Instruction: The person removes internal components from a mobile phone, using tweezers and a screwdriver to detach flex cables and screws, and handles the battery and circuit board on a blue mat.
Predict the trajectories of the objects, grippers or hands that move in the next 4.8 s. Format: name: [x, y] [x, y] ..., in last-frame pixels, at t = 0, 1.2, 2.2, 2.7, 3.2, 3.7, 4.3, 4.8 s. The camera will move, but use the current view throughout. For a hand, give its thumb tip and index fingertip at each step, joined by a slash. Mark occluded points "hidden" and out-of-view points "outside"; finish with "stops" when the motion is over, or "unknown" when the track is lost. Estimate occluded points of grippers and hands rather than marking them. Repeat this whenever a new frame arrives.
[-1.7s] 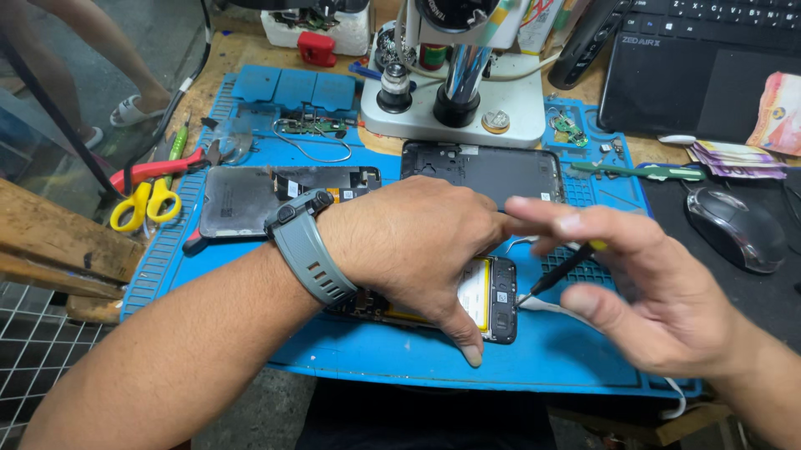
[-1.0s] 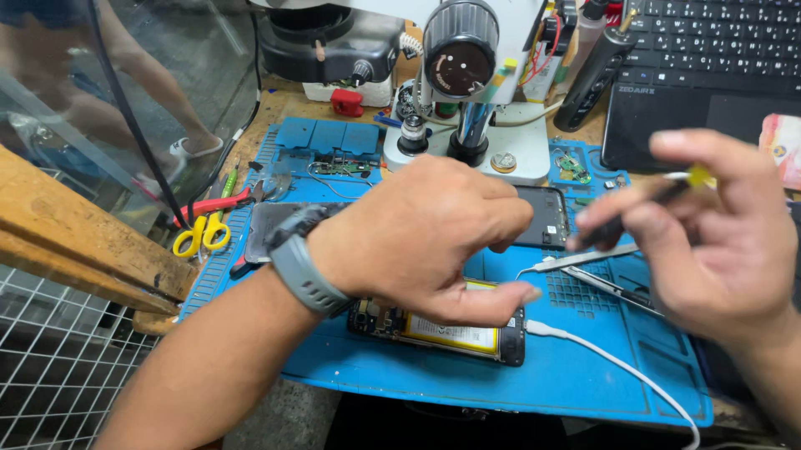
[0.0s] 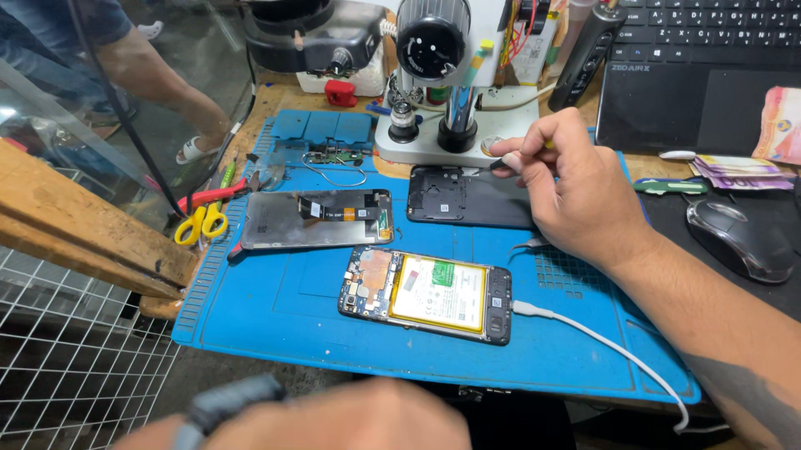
black screwdriver with yellow cap: [516, 164] [570, 171] [554, 280] [540, 288] [529, 275] [528, 271] [523, 270] [526, 281]
left hand: outside [500, 195]/[483, 184] [463, 321]/[498, 197] [463, 318]/[497, 195] [461, 318]/[495, 201] [464, 318]/[494, 202] [462, 316]/[491, 201] [445, 193]/[433, 156]
right hand: [525, 156]/[534, 146] [569, 167]/[596, 146] [554, 295]/[560, 242] [545, 305]/[543, 262] [527, 318]/[536, 244] [519, 285]/[525, 227] [505, 290]/[513, 231] [527, 305]/[520, 261]

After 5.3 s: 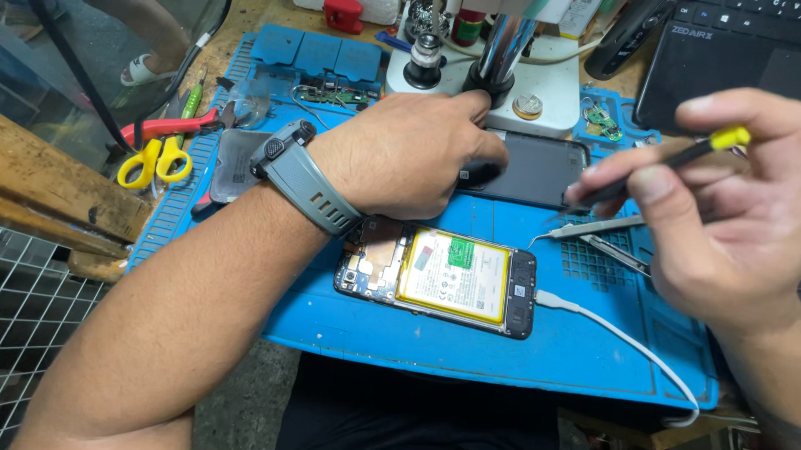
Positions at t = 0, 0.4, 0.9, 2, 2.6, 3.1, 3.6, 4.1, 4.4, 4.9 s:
black screwdriver with yellow cap: [651, 171] [644, 150] [645, 148] [537, 165] [625, 152] [643, 152] [648, 161] [645, 166] [638, 170] [632, 174]
black plastic motherboard cover: [473, 175] [473, 175] hidden [460, 149] [429, 163] hidden hidden hidden hidden hidden
left hand: [443, 175]/[494, 163] [449, 177]/[495, 171] [449, 166]/[492, 152] [459, 182]/[494, 121] [424, 188]/[427, 130] [526, 171]/[515, 146] [533, 180]/[509, 164] [537, 193]/[512, 176] [536, 195]/[513, 175] [534, 202]/[510, 181]
right hand: [638, 178]/[678, 115] [644, 145]/[687, 86] [645, 138]/[686, 100] [559, 173]/[564, 160] [640, 148]/[672, 126] [666, 151]/[647, 131] [668, 164]/[672, 132] [644, 167]/[672, 149] [635, 165]/[667, 145] [622, 177]/[671, 128]

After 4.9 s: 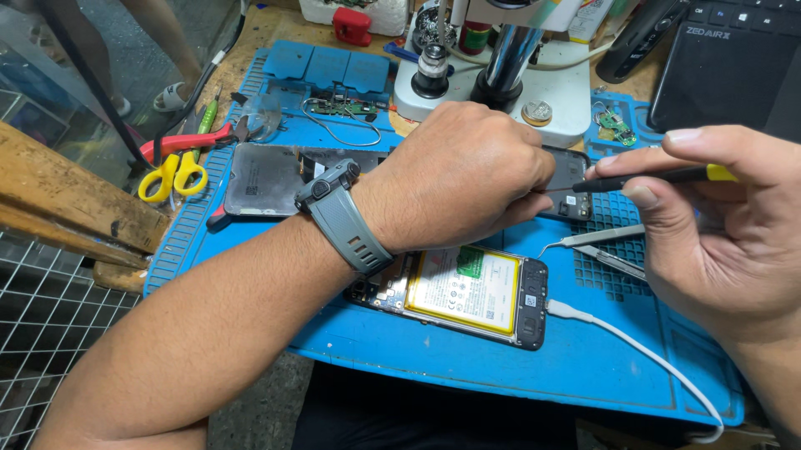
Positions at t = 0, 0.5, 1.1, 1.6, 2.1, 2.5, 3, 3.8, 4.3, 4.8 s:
black screwdriver with yellow cap: [645, 180] [706, 181] [603, 321] [586, 326] [587, 327] [587, 328] [584, 323] [566, 322] [573, 247] [579, 175]
left hand: [544, 209]/[519, 188] [502, 360]/[486, 240] [492, 355]/[502, 247] [489, 355]/[502, 249] [489, 356]/[504, 250] [489, 357]/[506, 251] [489, 355]/[504, 250] [490, 357]/[506, 253] [494, 355]/[509, 245] [450, 119]/[455, 95]
right hand: [634, 183]/[683, 132] [722, 170]/[741, 121] [612, 310]/[620, 268] [598, 320]/[606, 282] [607, 343]/[603, 297] [608, 349]/[607, 299] [577, 363]/[593, 299] [594, 346]/[584, 300] [572, 346]/[569, 320] [592, 169]/[609, 156]

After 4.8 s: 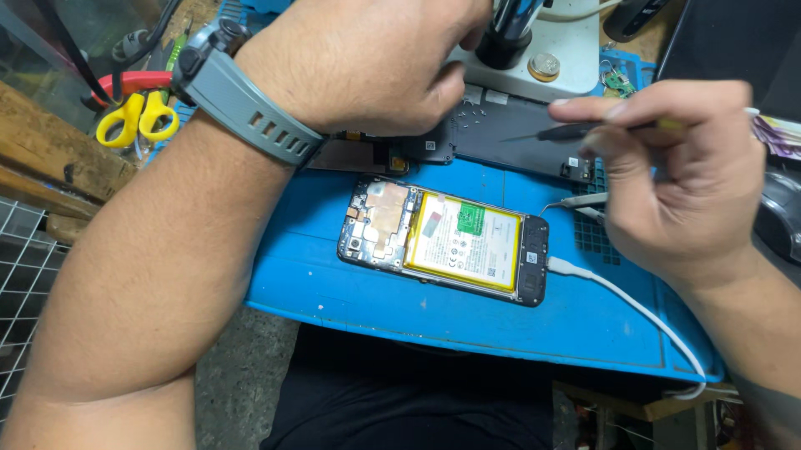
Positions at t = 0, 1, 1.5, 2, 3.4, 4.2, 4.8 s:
black screwdriver with yellow cap: [588, 130] [624, 122] [649, 126] [657, 130] [593, 279] [580, 285] [575, 278]
left hand: [452, 66]/[459, 39] [515, 122]/[509, 103] [527, 136]/[512, 119] [535, 150]/[517, 133] [473, 255]/[500, 141] stops
right hand: [602, 124]/[624, 108] [628, 126]/[667, 107] [634, 130]/[683, 96] [646, 141]/[696, 107] [586, 287]/[602, 231] [584, 287]/[594, 248] [576, 288]/[590, 246]

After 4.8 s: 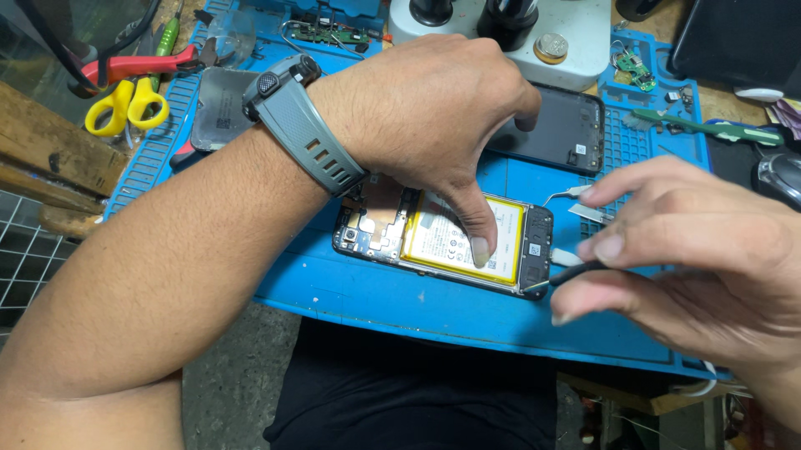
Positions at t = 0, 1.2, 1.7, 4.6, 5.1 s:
black screwdriver with yellow cap: [579, 271] hidden hidden [590, 157] [581, 171]
right hand: [580, 282]/[595, 237] [591, 279]/[585, 267] [584, 300]/[590, 290] [578, 176]/[575, 142] [576, 189]/[564, 151]

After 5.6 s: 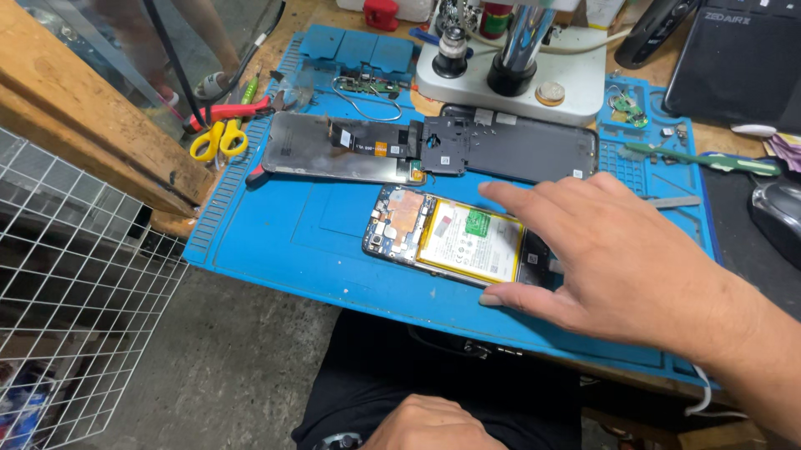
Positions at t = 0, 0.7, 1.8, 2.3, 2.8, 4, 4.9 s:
opened phone with yellow-edged battery: [458, 238] [469, 245] [492, 261] [466, 207] [466, 255] [466, 258] [459, 256]
white charging cable: [701, 385] [701, 385] [591, 403] [576, 427] stops
curved metal tweezers: [663, 202] [663, 202] [663, 202] [663, 202] [582, 216] [619, 279] [614, 283]
left hand: outside [436, 374]/[433, 292] [492, 294]/[517, 282] [455, 218]/[492, 188] [458, 300]/[492, 202] [443, 299]/[444, 215] [520, 358]/[529, 284]
right hand: [496, 305]/[497, 194] [524, 263]/[494, 243] [570, 394]/[616, 413] [641, 300]/[654, 274] [604, 235]/[607, 210] [594, 294]/[568, 266] [605, 304]/[562, 268]

